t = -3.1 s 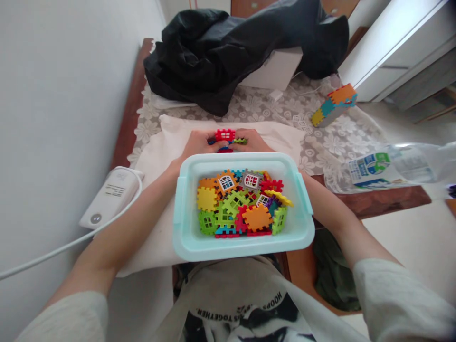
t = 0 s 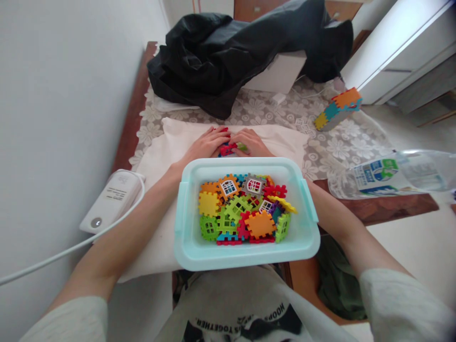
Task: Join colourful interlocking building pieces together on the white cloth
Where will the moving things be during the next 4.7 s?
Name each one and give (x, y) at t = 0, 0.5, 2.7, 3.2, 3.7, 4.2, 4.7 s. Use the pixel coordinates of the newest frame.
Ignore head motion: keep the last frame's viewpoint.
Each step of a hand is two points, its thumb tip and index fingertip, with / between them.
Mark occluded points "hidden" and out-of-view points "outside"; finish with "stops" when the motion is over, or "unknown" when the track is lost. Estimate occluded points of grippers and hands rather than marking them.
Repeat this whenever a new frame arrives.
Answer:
joined red, blue and green building pieces: (228, 144) (227, 137) (227, 140) (225, 137) (220, 134) (217, 132) (216, 134)
red window building piece: hidden hidden hidden hidden (234, 153) (234, 153) (247, 137)
left hand: (224, 148)/(233, 142) (228, 153)/(234, 146) (226, 158)/(236, 141) (226, 157)/(235, 140) (227, 147)/(229, 133) (225, 143)/(224, 130) (204, 138)/(212, 124)
right hand: (230, 149)/(227, 147) (241, 135)/(234, 137) unknown

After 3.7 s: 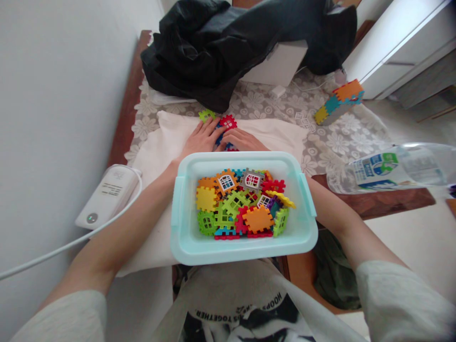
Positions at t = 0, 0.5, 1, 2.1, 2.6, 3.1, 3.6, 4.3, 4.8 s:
joined red, blue and green building pieces: (217, 128) (214, 126) (213, 128) (226, 138) (223, 137) stops
red window building piece: (232, 148) (232, 147) (245, 131) (245, 123) (246, 125) (242, 121) (241, 127) (244, 132) (244, 131)
left hand: (224, 141)/(226, 128) (222, 138)/(221, 125) (201, 133)/(209, 118) (226, 147)/(232, 133) (229, 150)/(233, 143) (225, 152)/(236, 141) stops
right hand: (225, 154)/(223, 149) (225, 155)/(222, 148) (247, 119)/(245, 117) (250, 126)/(248, 117) (250, 130)/(244, 118) (243, 124)/(243, 130) (240, 129)/(237, 122) (239, 129)/(242, 124) (236, 132)/(238, 125)

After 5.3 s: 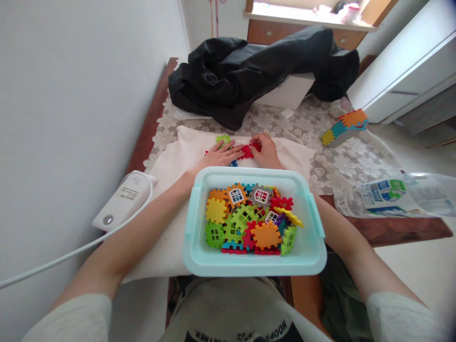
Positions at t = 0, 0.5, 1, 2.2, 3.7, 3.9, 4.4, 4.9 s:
joined red, blue and green building pieces: (232, 152) (232, 152) (231, 153) (222, 152) (235, 152) stops
red window building piece: (255, 146) (254, 147) (251, 149) (245, 150) hidden hidden hidden hidden
left hand: (235, 168)/(243, 155) (233, 169)/(243, 158) (234, 170)/(243, 157) (222, 149)/(213, 140) (227, 161)/(233, 148) (228, 161)/(234, 149) (229, 159)/(231, 147) (231, 157)/(232, 145)
right hand: (251, 148)/(250, 144) (251, 148)/(250, 147) (249, 150)/(245, 148) (250, 142)/(248, 143) (236, 159)/(233, 148) (236, 157)/(232, 148) (236, 156)/(229, 150) (236, 156)/(228, 146)

